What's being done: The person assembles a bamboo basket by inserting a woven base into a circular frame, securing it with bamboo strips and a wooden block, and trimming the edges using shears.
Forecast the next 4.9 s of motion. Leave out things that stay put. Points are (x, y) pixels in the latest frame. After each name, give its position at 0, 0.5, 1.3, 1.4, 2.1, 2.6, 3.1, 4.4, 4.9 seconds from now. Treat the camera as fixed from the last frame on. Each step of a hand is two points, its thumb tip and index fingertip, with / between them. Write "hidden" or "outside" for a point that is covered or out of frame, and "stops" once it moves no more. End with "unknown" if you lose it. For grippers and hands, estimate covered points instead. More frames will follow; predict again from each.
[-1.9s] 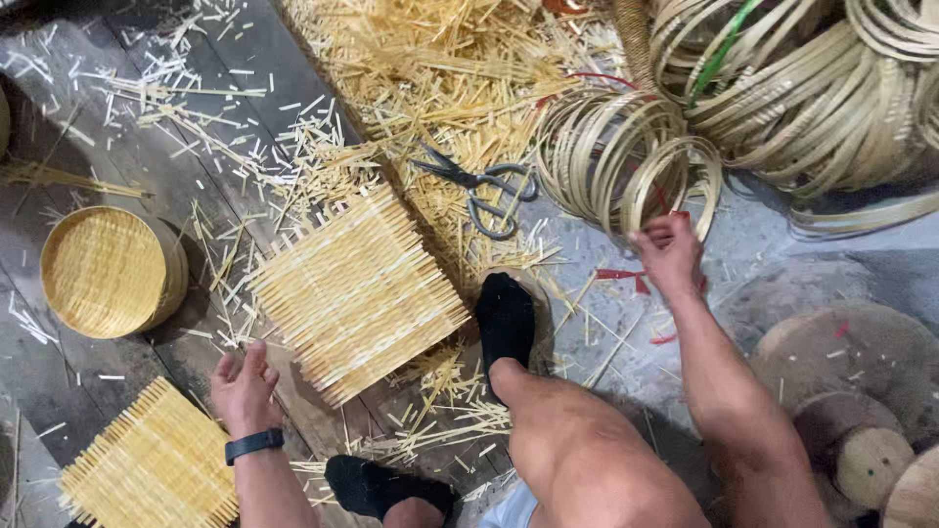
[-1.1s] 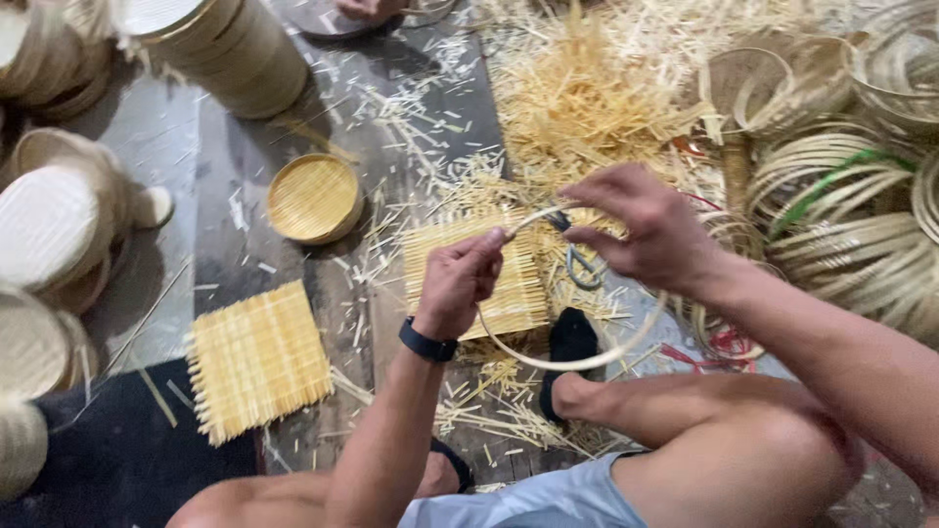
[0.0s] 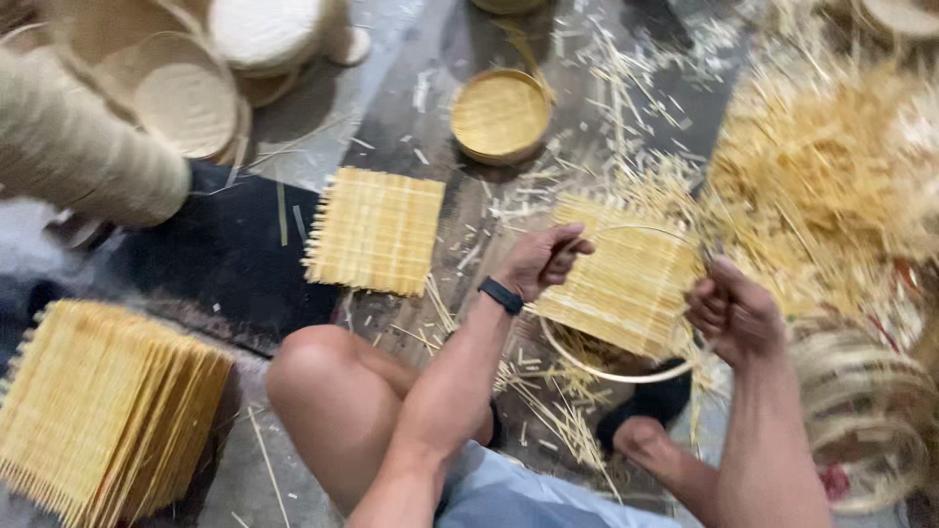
thin bamboo hoop: (624, 304) (617, 268) (589, 266) (587, 262) (594, 262) (587, 266) (604, 255) (606, 222) (603, 268)
woven bamboo mat: (619, 279) (619, 279) (619, 279) (619, 279) (619, 279) (619, 279) (617, 235) (617, 218) (618, 263)
round wooden mold with block handle: hidden hidden hidden hidden hidden hidden hidden (611, 207) (607, 265)
large metal shears: (718, 274) (718, 274) (718, 274) (718, 274) (718, 274) (718, 274) (718, 274) (718, 274) (712, 300)
left hand: (575, 225)/(580, 250) (554, 204)/(557, 228) (536, 245)/(532, 237) (537, 241)/(530, 232) (542, 244)/(533, 242) (541, 242)/(533, 240) (612, 205)/(614, 202) (577, 246)/(597, 241) (636, 278)/(567, 234)
right hand: (731, 258)/(716, 295) (720, 261)/(695, 289) (649, 276)/(656, 267) (640, 278)/(653, 270) (648, 271)/(658, 268) (642, 276)/(652, 276) (549, 296)/(569, 251) (798, 278)/(812, 316) (696, 331)/(733, 324)

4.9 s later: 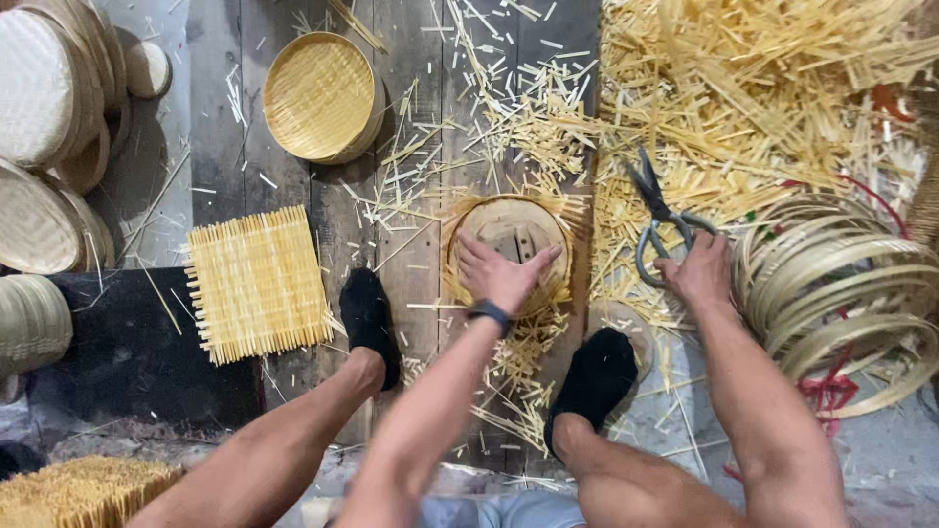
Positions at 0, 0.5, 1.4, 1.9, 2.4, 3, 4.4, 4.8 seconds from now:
thin bamboo hoop: (509, 255) (511, 235) (523, 239) (525, 236) (517, 245) (521, 237) stops
woven bamboo mat: (509, 255) (511, 234) (524, 238) (525, 235) (518, 245) (519, 240) stops
round wooden mold with block handle: (512, 249) (516, 232) (527, 239) stops
large metal shears: (665, 220) (650, 237) (593, 222) (602, 219) (589, 215) (577, 211) (572, 206) (577, 215)
left hand: (549, 251)/(456, 233) (540, 249)/(503, 182) (538, 268)/(517, 199) (555, 259)/(496, 196) (554, 227)/(488, 206) (554, 253)/(523, 200) (544, 252)/(499, 198) (534, 277)/(533, 198)
right hand: (659, 261)/(700, 236) (627, 270)/(644, 273) (611, 225)/(630, 214) (616, 226)/(640, 216) (606, 229)/(638, 216) (611, 211)/(622, 209) (590, 220)/(617, 199) (597, 220)/(620, 203)

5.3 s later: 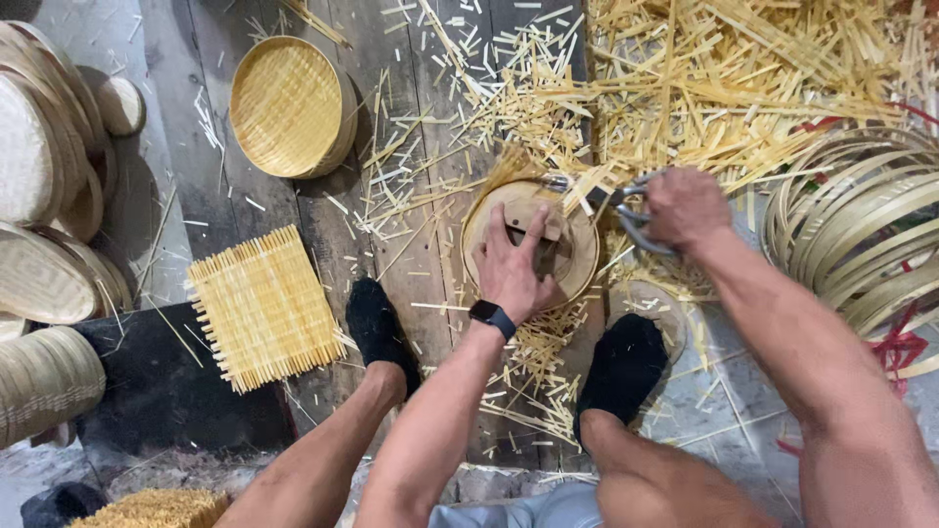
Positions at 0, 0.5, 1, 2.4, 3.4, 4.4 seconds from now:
thin bamboo hoop: (531, 245) (533, 251) (532, 262) (537, 273) (547, 264) (552, 271)
woven bamboo mat: (531, 245) (533, 251) (532, 262) (537, 273) (547, 264) (552, 271)
round wooden mold with block handle: (534, 243) (536, 249) (537, 259) (543, 272) (548, 263) (549, 272)
large metal shears: (610, 199) (609, 203) (615, 207) (625, 210) (647, 198) (712, 153)
left hand: (546, 280)/(542, 207) (581, 256)/(515, 205) (574, 280)/(540, 216) (560, 328)/(578, 258) (576, 276)/(522, 221) (490, 244)/(481, 248)
right hand: (641, 207)/(671, 207) (639, 212)/(663, 200) (639, 216)/(670, 201) (639, 230)/(675, 206) (670, 221)/(698, 225) (607, 283)/(610, 277)

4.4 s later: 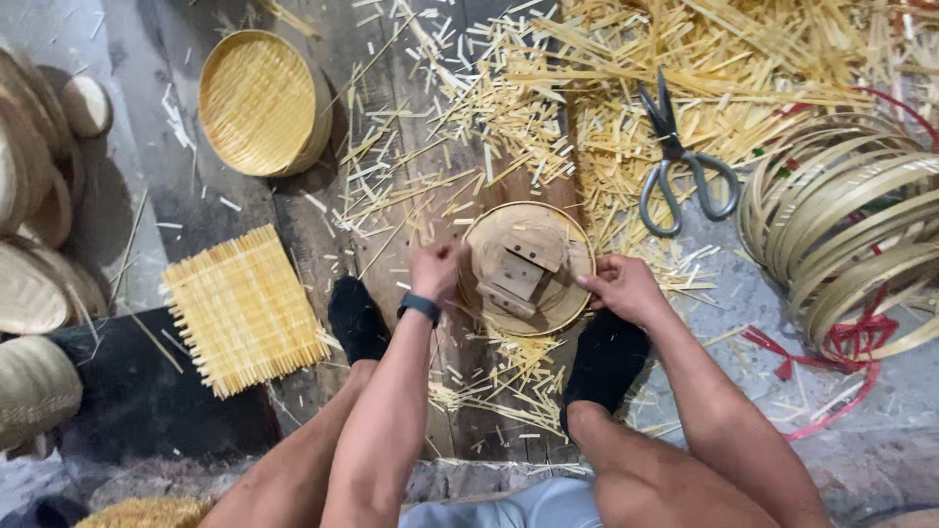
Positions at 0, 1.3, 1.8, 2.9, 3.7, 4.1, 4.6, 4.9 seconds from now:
thin bamboo hoop: (527, 268) (527, 248) (480, 252) (242, 116) (250, 117) stops
woven bamboo mat: (527, 268) (527, 248) (480, 252) (242, 116) (250, 117) stops
round wooden mold with block handle: (524, 270) (549, 259) (628, 238) (662, 220) (614, 221) (509, 259) (566, 281) (502, 264)
left hand: (464, 244)/(455, 249) (490, 270)/(490, 233) (409, 216)/(423, 238) (284, 189)/(289, 166) (386, 209)/(369, 182) (476, 236)/(476, 218) (411, 273)/(396, 258) (318, 305)/(269, 311)
right hand: (580, 278)/(583, 273) (539, 270)/(581, 225) (638, 240)/(636, 213) (635, 238)/(678, 193) (610, 229)/(632, 184) (544, 237)/(509, 248) (591, 271)/(605, 255) (535, 288)/(540, 280)

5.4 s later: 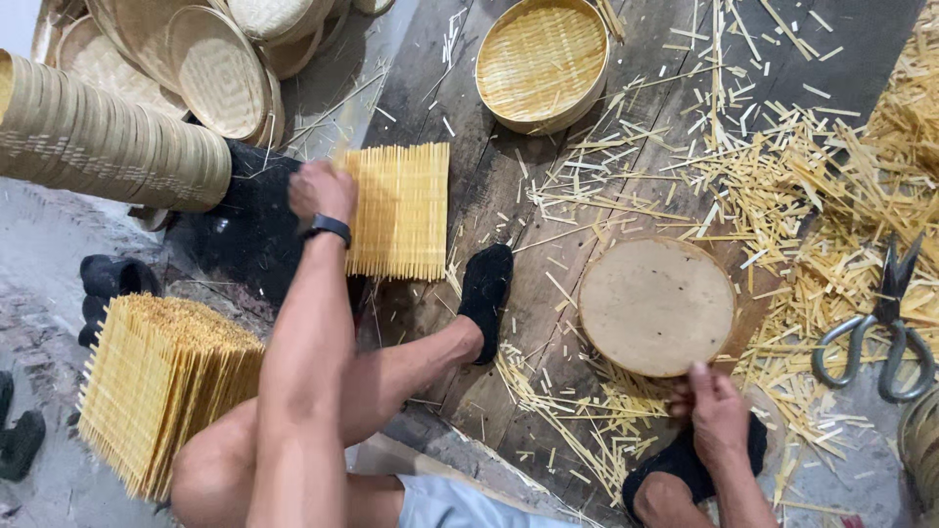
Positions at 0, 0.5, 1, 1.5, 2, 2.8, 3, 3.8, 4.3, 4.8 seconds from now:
woven bamboo mat: (389, 210) (686, 309) (661, 298) (653, 290) (638, 282) (700, 284) stops
thin bamboo hoop: hidden hidden hidden outside outside (899, 474) (847, 405) (722, 366) (744, 347) (703, 470)
left hand: (327, 176)/(335, 178) (646, 394)/(669, 368) (596, 288)/(592, 276) (589, 281)/(586, 267) (589, 281)/(554, 239) (759, 257)/(749, 308) (683, 215)/(651, 273) (617, 249)/(604, 294) (610, 267)/(634, 292) (668, 285)/(699, 340)
right hand: (703, 365)/(691, 379) (742, 350)/(746, 342) (727, 346)/(740, 346) (730, 328)/(748, 329) outside outside outside outside/(909, 420) outside/(936, 426) (671, 378)/(689, 364)

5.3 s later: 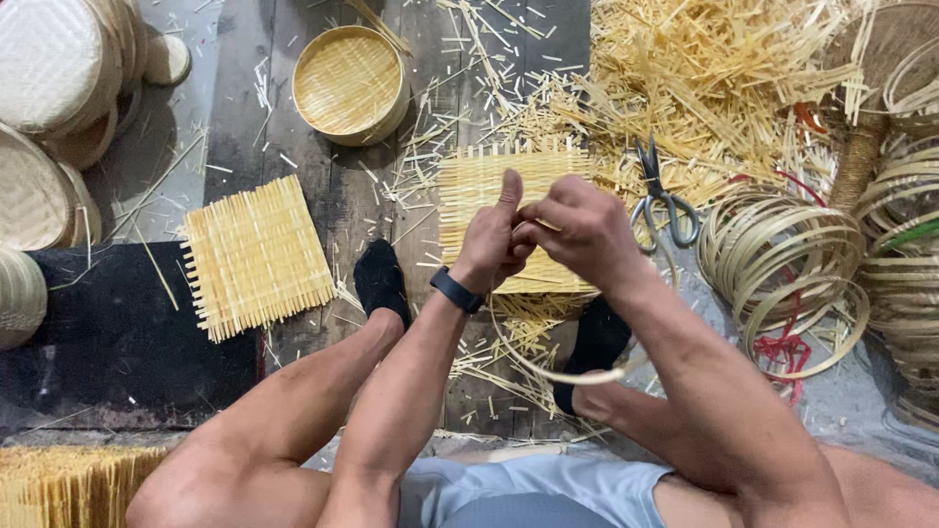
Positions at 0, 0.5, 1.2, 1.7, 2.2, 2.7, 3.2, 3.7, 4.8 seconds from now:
thin bamboo hoop: (582, 298) (538, 226) (536, 218) (534, 223) (514, 214) (513, 220) (513, 216) (511, 225) (513, 203)
left hand: (504, 177)/(515, 234) (452, 162)/(454, 195) (444, 182)/(444, 211) (453, 190)/(450, 214) (441, 194)/(446, 189) (454, 218)/(447, 209) (455, 219)/(448, 213) (449, 227)/(444, 223) (504, 151)/(505, 156)
right hand: (521, 225)/(528, 212) (635, 160)/(619, 199) (628, 159)/(646, 199) (624, 157)/(638, 203) (583, 207)/(582, 201) (572, 213)/(578, 207) (571, 208)/(578, 205) (570, 217)/(578, 212) (515, 178)/(540, 162)

